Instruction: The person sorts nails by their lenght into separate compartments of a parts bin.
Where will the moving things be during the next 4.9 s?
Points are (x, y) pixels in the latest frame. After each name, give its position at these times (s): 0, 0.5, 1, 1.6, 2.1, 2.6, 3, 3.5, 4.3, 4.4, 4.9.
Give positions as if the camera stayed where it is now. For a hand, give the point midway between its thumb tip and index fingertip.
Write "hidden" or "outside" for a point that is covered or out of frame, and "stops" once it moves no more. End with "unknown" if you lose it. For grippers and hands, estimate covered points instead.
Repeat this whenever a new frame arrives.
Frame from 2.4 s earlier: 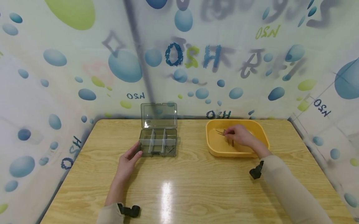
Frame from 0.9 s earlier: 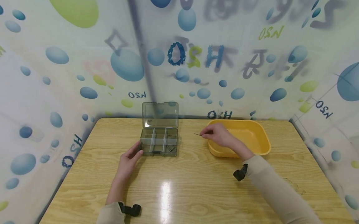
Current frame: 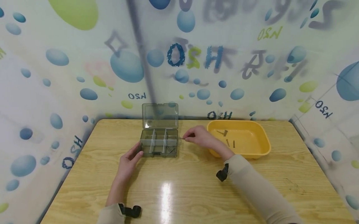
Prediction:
dark metal nail: (180, 138) (172, 140) (169, 141) (172, 149) stops
right hand: (181, 140) (172, 142) (169, 142) (171, 138) (186, 133) (203, 128) (216, 127) (222, 127) (223, 133) (222, 133) (222, 135)

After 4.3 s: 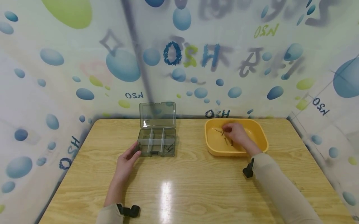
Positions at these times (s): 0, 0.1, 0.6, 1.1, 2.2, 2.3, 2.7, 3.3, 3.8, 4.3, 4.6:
short metal nail: (223, 133) (222, 132) (221, 133) (221, 133) (203, 130) (200, 129) (188, 133) (168, 140) (156, 141) (152, 142) (153, 142)
right hand: (220, 131) (220, 132) (220, 134) (220, 134) (203, 131) (200, 131) (188, 135) (168, 141) (156, 143) (151, 143) (152, 141)

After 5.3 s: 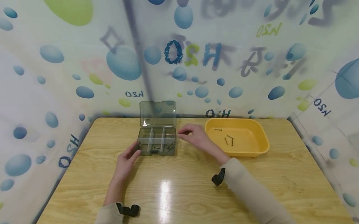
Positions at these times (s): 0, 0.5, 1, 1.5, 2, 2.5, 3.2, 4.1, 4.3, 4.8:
short metal nail: (230, 137) (230, 137) (230, 137) (230, 137) (229, 136) (228, 135) (227, 133) (222, 128) (218, 128) (208, 127)
right hand: (176, 135) (208, 132) (228, 132) (225, 135) (225, 135) (225, 135) (224, 133) (221, 130) (218, 130) (207, 129)

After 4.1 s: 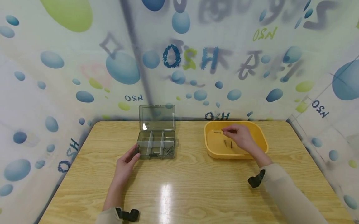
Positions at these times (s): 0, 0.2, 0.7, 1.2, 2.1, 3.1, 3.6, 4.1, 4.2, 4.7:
short metal nail: (220, 131) (217, 131) (207, 130) (188, 133) (155, 141) (154, 141) (156, 152) stops
right hand: (220, 132) (217, 132) (206, 131) (188, 135) (154, 142) (153, 141) (168, 137) (195, 134) (199, 135) (216, 136)

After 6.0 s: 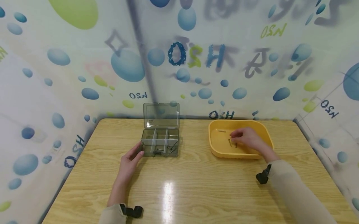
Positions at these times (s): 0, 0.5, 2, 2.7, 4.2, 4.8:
thin metal nail: (230, 142) (229, 142) (222, 134) (210, 131) (156, 141) (153, 142)
black metal nail: (236, 144) (235, 145) hidden (243, 133) stops
right hand: (228, 139) (225, 140) (220, 136) (208, 131) (156, 142) (152, 142)

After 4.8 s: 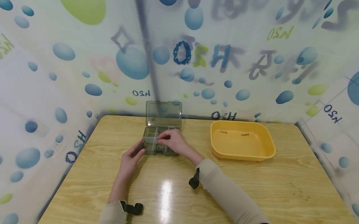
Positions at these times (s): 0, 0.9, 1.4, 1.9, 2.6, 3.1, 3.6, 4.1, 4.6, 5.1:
black metal nail: (245, 135) (245, 135) (245, 135) (245, 135) (245, 135) (246, 135) (244, 135) (243, 136) (240, 133) (234, 131)
right hand: (154, 141) (189, 136) (214, 134) (235, 128) (244, 133) (243, 134) (242, 137) (241, 138) (239, 136) (234, 132)

